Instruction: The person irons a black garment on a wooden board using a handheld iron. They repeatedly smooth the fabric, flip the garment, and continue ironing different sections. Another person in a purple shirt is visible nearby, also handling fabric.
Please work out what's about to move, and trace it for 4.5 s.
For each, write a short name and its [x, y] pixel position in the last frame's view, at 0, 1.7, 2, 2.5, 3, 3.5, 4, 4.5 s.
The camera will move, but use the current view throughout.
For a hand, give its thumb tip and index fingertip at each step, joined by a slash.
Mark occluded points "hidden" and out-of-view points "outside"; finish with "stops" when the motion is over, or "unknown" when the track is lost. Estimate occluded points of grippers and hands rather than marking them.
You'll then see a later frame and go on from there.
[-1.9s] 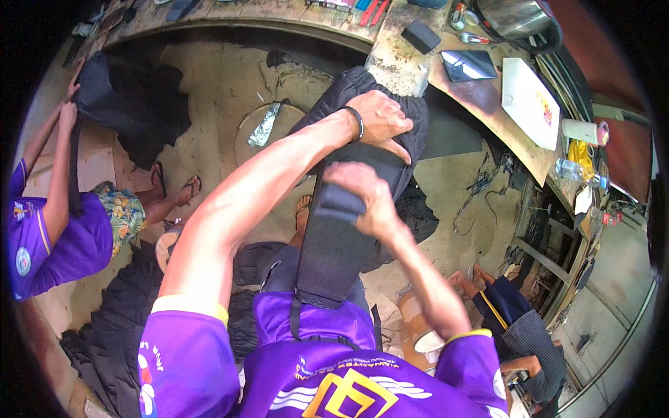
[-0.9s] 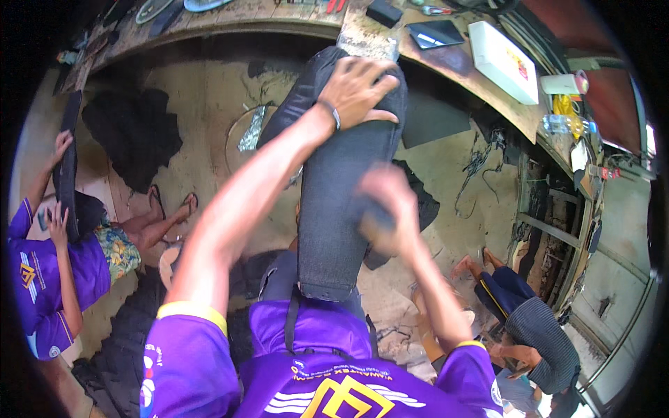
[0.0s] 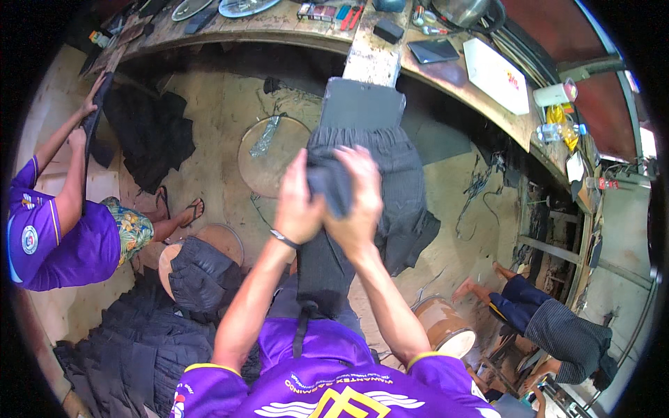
dark handheld pressing block: [330, 183] [322, 213] [339, 227] [409, 126] [283, 289] [373, 164] [324, 211] [388, 193]
black shorts: [366, 204] [364, 147] [351, 149] [349, 169] [291, 244] [339, 196] [345, 141] [339, 146]
left hand: [324, 193]/[300, 156] [394, 118]/[396, 89] [381, 121]/[378, 67] [350, 93]/[320, 72] [253, 215]/[246, 200] [357, 186]/[370, 141] [401, 142]/[396, 109] [401, 152]/[411, 118]
right hand: [325, 201]/[340, 172] [326, 238]/[309, 211] [332, 223]/[321, 190] [390, 128]/[418, 127] [301, 296]/[297, 268] [370, 175]/[386, 149] [326, 211]/[312, 175] [373, 207]/[367, 179]

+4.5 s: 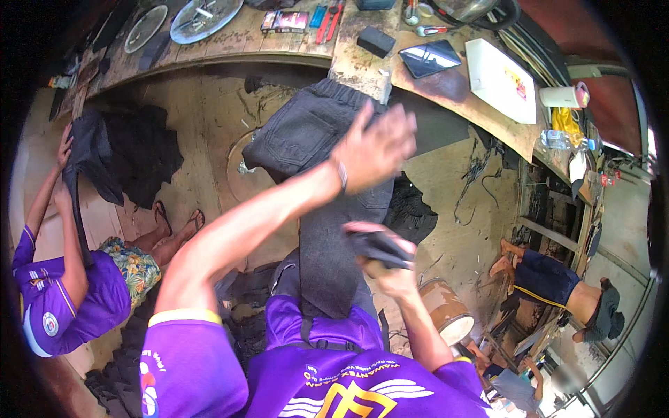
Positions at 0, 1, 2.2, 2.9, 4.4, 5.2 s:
dark handheld pressing block: [378, 249] [323, 249] [330, 285] [348, 187] [380, 140] [317, 298]
black shorts: [326, 199] [335, 181] [331, 187] [328, 195] [334, 186] [349, 181]
left hand: [393, 193]/[404, 153] [374, 153]/[383, 89] [386, 153]/[383, 89] [306, 191]/[302, 172] [357, 155]/[340, 146] [375, 143]/[327, 77]
right hand: [363, 262]/[356, 235] [315, 262]/[299, 236] [343, 284]/[313, 262] [357, 208]/[359, 181] [376, 150]/[399, 124] [323, 286]/[298, 269]

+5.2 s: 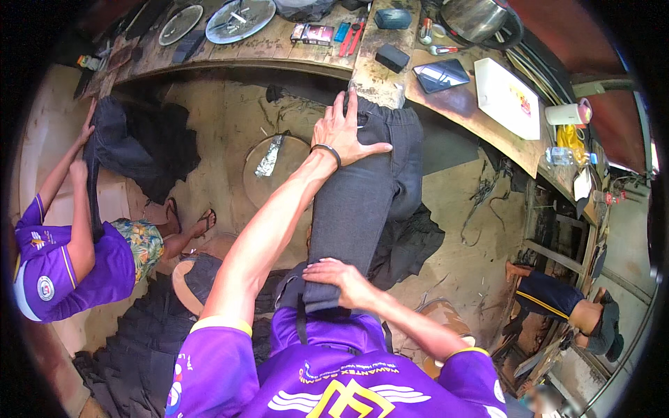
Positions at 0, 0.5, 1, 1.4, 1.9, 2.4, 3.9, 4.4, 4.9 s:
dark handheld pressing block: [322, 296] [330, 290] [362, 192] [411, 203] [379, 360] [406, 323] [376, 334] hidden hidden
black shorts: [361, 193] [360, 197] [358, 192] [357, 182] [340, 300] [415, 239] stops
black shorts: [220, 287] [220, 287] [220, 287] [220, 287] [220, 287] [220, 287] [250, 301] [275, 173] [276, 231]
black shorts: hidden hidden hidden hidden hidden hidden [257, 305] [258, 197] [276, 184]
left hand: [388, 151]/[348, 87] [387, 143]/[340, 88] [391, 130]/[350, 81] [356, 105]/[332, 89] [322, 306]/[321, 288] [385, 267]/[375, 247] [250, 311]/[239, 311] [305, 197]/[296, 183] [297, 266]/[290, 262]
right hand: [329, 285]/[306, 265] [344, 278]/[316, 263] [349, 229]/[341, 203] [393, 211]/[412, 203] [363, 355]/[372, 345] [405, 321]/[406, 319] [370, 337]/[373, 329] [370, 330]/[378, 325] [345, 330]/[350, 318]

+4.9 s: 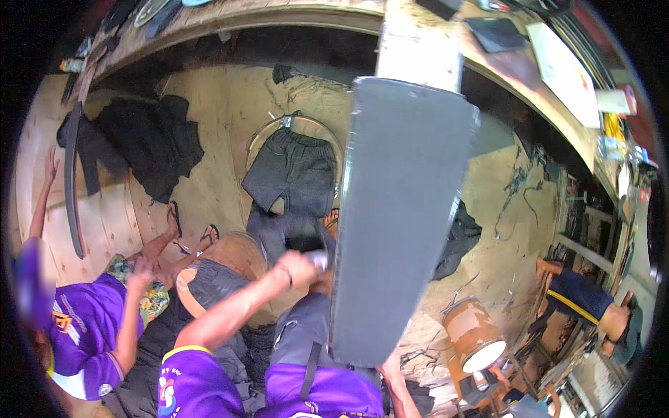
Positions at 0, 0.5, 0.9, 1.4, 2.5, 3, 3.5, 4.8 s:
dark handheld pressing block: hidden hidden [411, 290] [448, 207] [365, 277] [406, 194] [411, 226] [392, 211]
black shorts: [287, 235] [363, 324] [369, 231] [383, 218] [402, 174] [387, 167] [369, 188] [386, 234]
left hand: [315, 276]/[306, 271] [387, 306]/[354, 302] [430, 238]/[440, 189] [413, 152]/[401, 110] [465, 123]/[427, 85] [359, 211]/[330, 184] [323, 288]/[325, 263] [443, 164]/[412, 113]
right hand: [372, 348]/[378, 333] [411, 294]/[422, 276] [403, 274]/[437, 250] [427, 203]/[467, 185] [375, 279]/[350, 239] [411, 201]/[428, 159] [415, 232]/[431, 195] [383, 277]/[358, 245]

